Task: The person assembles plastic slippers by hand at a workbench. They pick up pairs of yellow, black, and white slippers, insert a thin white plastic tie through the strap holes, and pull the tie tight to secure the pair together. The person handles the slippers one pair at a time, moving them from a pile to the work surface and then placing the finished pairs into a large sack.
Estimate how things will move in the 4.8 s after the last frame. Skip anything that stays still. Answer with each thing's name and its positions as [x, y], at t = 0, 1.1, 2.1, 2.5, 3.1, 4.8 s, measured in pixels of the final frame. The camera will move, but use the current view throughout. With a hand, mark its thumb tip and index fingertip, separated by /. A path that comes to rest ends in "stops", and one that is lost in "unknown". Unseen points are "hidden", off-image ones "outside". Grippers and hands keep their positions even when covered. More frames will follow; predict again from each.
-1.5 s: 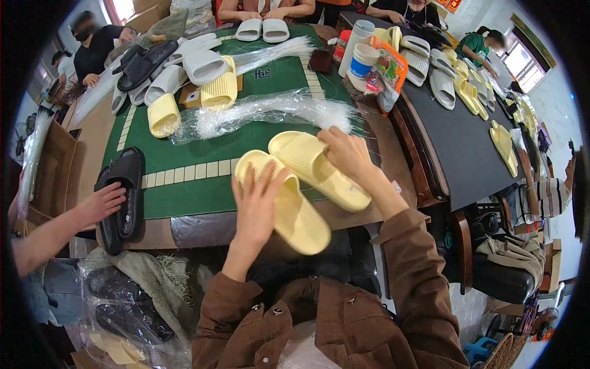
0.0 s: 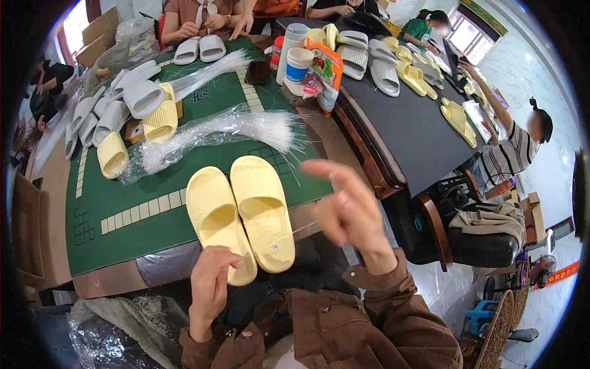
left hand: [232, 263]/[240, 257] [219, 270]/[211, 252] [247, 211]/[231, 212] [250, 210]/[234, 215] [251, 210]/[234, 213] [247, 219]/[231, 220]
right hand: [334, 194]/[304, 164] [267, 213]/[265, 208] [261, 217]/[255, 202] [258, 154]/[254, 155] [216, 154]/[213, 153] [400, 98]/[400, 92]

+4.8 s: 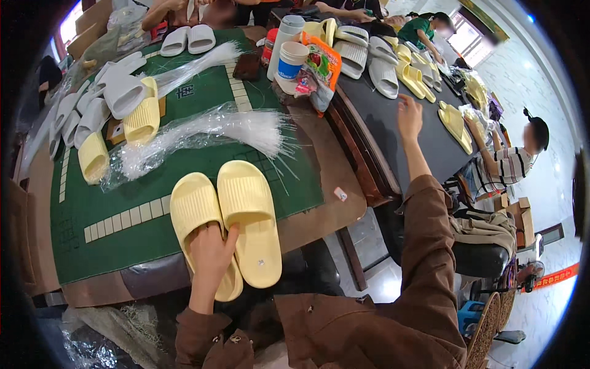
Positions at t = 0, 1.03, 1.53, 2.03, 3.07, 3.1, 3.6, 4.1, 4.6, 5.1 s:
pair of yellow slippers: [226, 224] [227, 224] [225, 227] [173, 241] [66, 248] [66, 248] [66, 248] [66, 248] [66, 248] hidden
pair of light grey slippers: [383, 69] [376, 81] [336, 185] [230, 217] [230, 234] [225, 228] [198, 206] [191, 200] stops
large grey-green woven sack: [120, 337] [120, 337] [120, 337] [120, 337] [120, 337] [120, 337] [120, 337] [165, 365] outside outside
left hand: [234, 227]/[218, 228] [235, 233]/[221, 239] [231, 230]/[218, 236] [176, 236]/[166, 239] [92, 243]/[82, 244] [96, 247]/[89, 250] [170, 353]/[163, 362] [200, 359]/[198, 360] outside outside
right hand: [401, 102]/[402, 95] [385, 96]/[387, 105] [348, 222]/[351, 213] [315, 209]/[304, 196] [262, 202]/[252, 195] [259, 198]/[251, 190] [229, 141]/[219, 132] [139, 178]/[123, 162] outside [165, 352]/[162, 348]

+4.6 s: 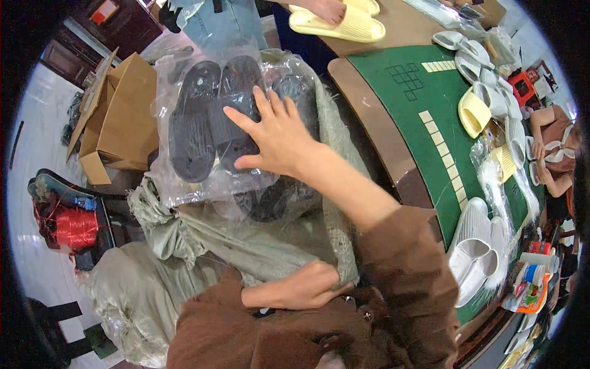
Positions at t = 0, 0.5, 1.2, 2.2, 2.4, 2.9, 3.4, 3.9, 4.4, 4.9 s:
large grey-green woven sack: [272, 221] [270, 227] [273, 224] [262, 208] [271, 214] [299, 175] [344, 154] [324, 149] [288, 156] [312, 178]
black slippers in clear bag: [217, 118] [263, 145] [243, 170] [278, 204] [284, 196] [284, 196] hidden hidden hidden hidden
yellow slippers in clear bag: [192, 137] [192, 137] [192, 137] [192, 137] [192, 137] [206, 146] [271, 143] [254, 154] [279, 160] [271, 165]
white slippers in clear bag: hidden hidden [225, 103] [225, 103] [225, 103] [250, 97] [242, 110] [233, 128] [222, 153] [222, 153]
left hand: [352, 290]/[339, 284] [341, 302]/[333, 295] [340, 305]/[335, 295] [330, 301]/[317, 285] [220, 129]/[213, 118] [243, 128]/[236, 109] [295, 198]/[309, 188] [290, 198]/[306, 191] [344, 203]/[353, 196] [322, 215]/[331, 207]
right hand: [246, 155]/[231, 116] [318, 208]/[320, 204] [258, 184]/[244, 168] [278, 241]/[257, 236] [316, 210]/[297, 173] [384, 161]/[374, 136] [429, 109]/[417, 95] [389, 147]/[372, 122] [400, 165]/[389, 136] [404, 172]/[404, 134]

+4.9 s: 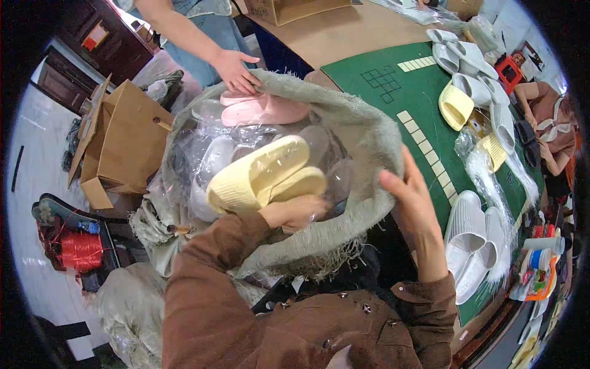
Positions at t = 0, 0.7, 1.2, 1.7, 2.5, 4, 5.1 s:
pair of light grey slippers: [473, 244] [473, 244] [473, 244] [473, 244] [475, 258] [385, 88] [430, 118]
pair of light grey slippers: hidden hidden [539, 326] [539, 326] [539, 326] [535, 323] [490, 355]
large grey-green woven sack: [290, 184] [333, 193] stops
yellow slippers in clear bag: [265, 177] [271, 183] [270, 172] [332, 209] stops
left hand: [317, 223]/[326, 214] [306, 169]/[302, 152] [283, 136]/[280, 133] [411, 235]/[414, 234] [455, 271]/[474, 261] [383, 96]/[388, 84] [436, 300]/[446, 301]
right hand: [382, 173]/[384, 137] [390, 176]/[385, 153] [467, 254]/[474, 235] [406, 210]/[409, 207] [486, 280]/[498, 274] [520, 332]/[527, 329] [489, 359]/[499, 359]

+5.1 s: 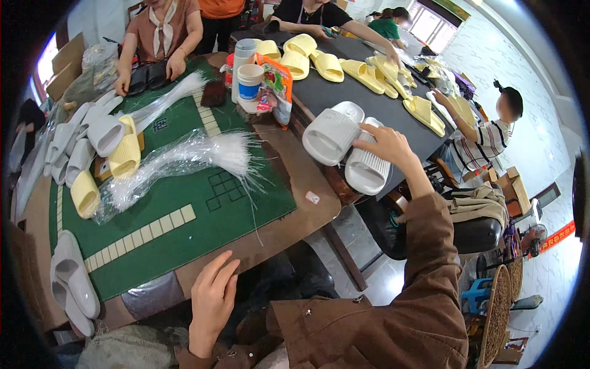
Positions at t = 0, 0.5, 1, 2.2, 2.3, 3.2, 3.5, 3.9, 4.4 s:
pair of light grey slippers: [348, 148] [238, 242] [203, 232] [209, 258] [208, 257] [211, 255] stops
thin white plastic tie: hidden hidden hidden [181, 191] [170, 187] [174, 202] [169, 198] [176, 200] hidden
left hand: [233, 278]/[235, 263] [205, 267]/[200, 244] [213, 262]/[183, 238] [190, 243]/[176, 217] [181, 225]/[169, 209] [171, 204]/[170, 198] [156, 209]/[156, 206] [170, 206]/[172, 205] [175, 215]/[180, 201]
right hand: [355, 146]/[363, 125] [265, 215]/[258, 213] [226, 186]/[215, 171] [182, 190]/[184, 188] [170, 186]/[170, 181] [179, 201]/[178, 200] [186, 195]/[185, 195] [182, 199]/[180, 198] [349, 125]/[346, 124]

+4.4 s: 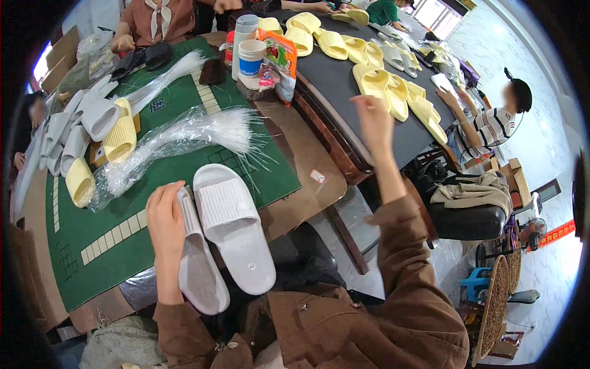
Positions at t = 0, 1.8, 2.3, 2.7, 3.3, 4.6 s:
pair of light grey slippers: [217, 235] [83, 268] [73, 272] stops
pair of yellow slippers: [381, 89] [198, 206] [196, 209] [202, 207] stops
pair of yellow slippers: [426, 111] [426, 111] [426, 111] [426, 111] [421, 105] [370, 114]
left hand: [173, 195]/[179, 181] [81, 272]/[75, 262] [70, 261]/[69, 262] [195, 180]/[182, 158] [198, 191]/[189, 166] [195, 187]/[196, 166]
right hand: [358, 102]/[355, 101] [188, 210]/[190, 208] [315, 168]/[302, 164] [422, 121]/[414, 117] [419, 112]/[424, 117] [376, 112]/[377, 106]

